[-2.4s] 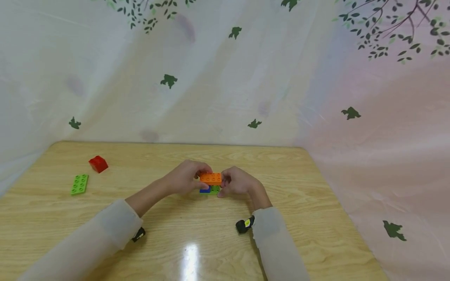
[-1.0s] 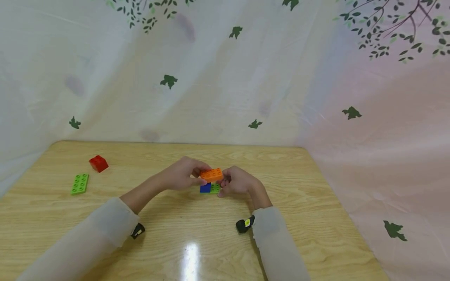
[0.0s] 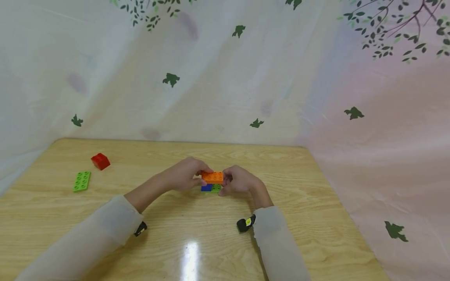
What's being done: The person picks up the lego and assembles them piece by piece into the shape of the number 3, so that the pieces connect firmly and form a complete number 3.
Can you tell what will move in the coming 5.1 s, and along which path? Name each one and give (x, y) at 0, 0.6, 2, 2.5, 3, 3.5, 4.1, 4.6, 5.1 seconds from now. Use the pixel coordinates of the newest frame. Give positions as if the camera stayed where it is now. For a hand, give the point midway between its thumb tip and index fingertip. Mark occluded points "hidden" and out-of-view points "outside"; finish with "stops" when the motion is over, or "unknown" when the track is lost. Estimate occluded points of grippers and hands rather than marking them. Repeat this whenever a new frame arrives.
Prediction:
left hand: (211, 179) (211, 179) (206, 178) (186, 171) (157, 163) (124, 161) (104, 159) stops

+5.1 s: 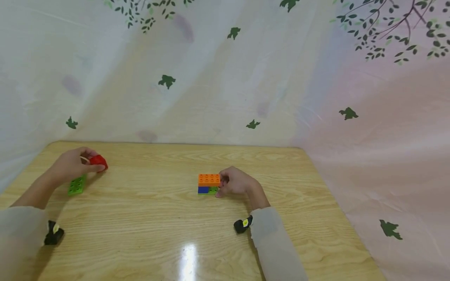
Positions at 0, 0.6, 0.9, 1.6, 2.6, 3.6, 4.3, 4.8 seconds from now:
red lego brick: (98, 162) (108, 154) (119, 150) (147, 147) (181, 156) (201, 166) (202, 172) (202, 173)
left hand: (102, 163) (112, 155) (123, 152) (152, 147) (186, 158) (206, 166) (207, 173) (206, 174)

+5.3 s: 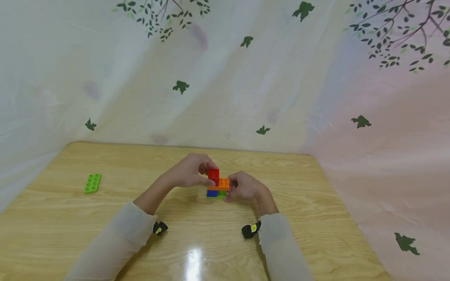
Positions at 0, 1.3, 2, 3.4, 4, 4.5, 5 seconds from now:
left hand: (217, 178) (217, 179) (216, 179) (213, 176) (172, 143) (132, 156) (94, 163)
right hand: (226, 195) (227, 195) (226, 195) (225, 195) (219, 187) (221, 193) (222, 194)

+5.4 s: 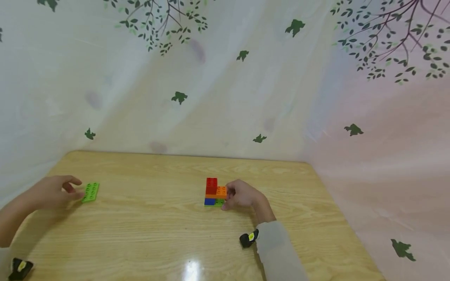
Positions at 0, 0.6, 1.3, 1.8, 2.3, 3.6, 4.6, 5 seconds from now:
lime green 2x4 lego plate: (91, 192) (91, 196) (104, 188) (113, 183) (131, 170) (185, 160) (209, 170) (213, 176)
left hand: (83, 189) (89, 194) (106, 190) (115, 184) (133, 171) (187, 162) (214, 174) (218, 178)

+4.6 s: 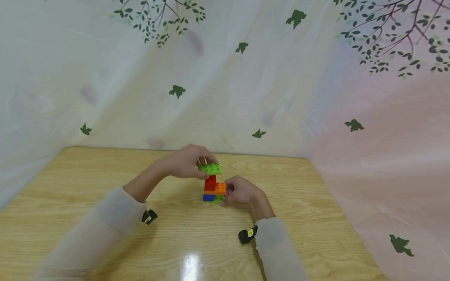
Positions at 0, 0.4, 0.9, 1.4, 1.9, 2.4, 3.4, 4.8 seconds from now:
lime green 2x4 lego plate: (210, 169) (214, 174) (215, 177) stops
left hand: (213, 171) (217, 176) (219, 179) (219, 179) (219, 180) (217, 179) (218, 180) (214, 179)

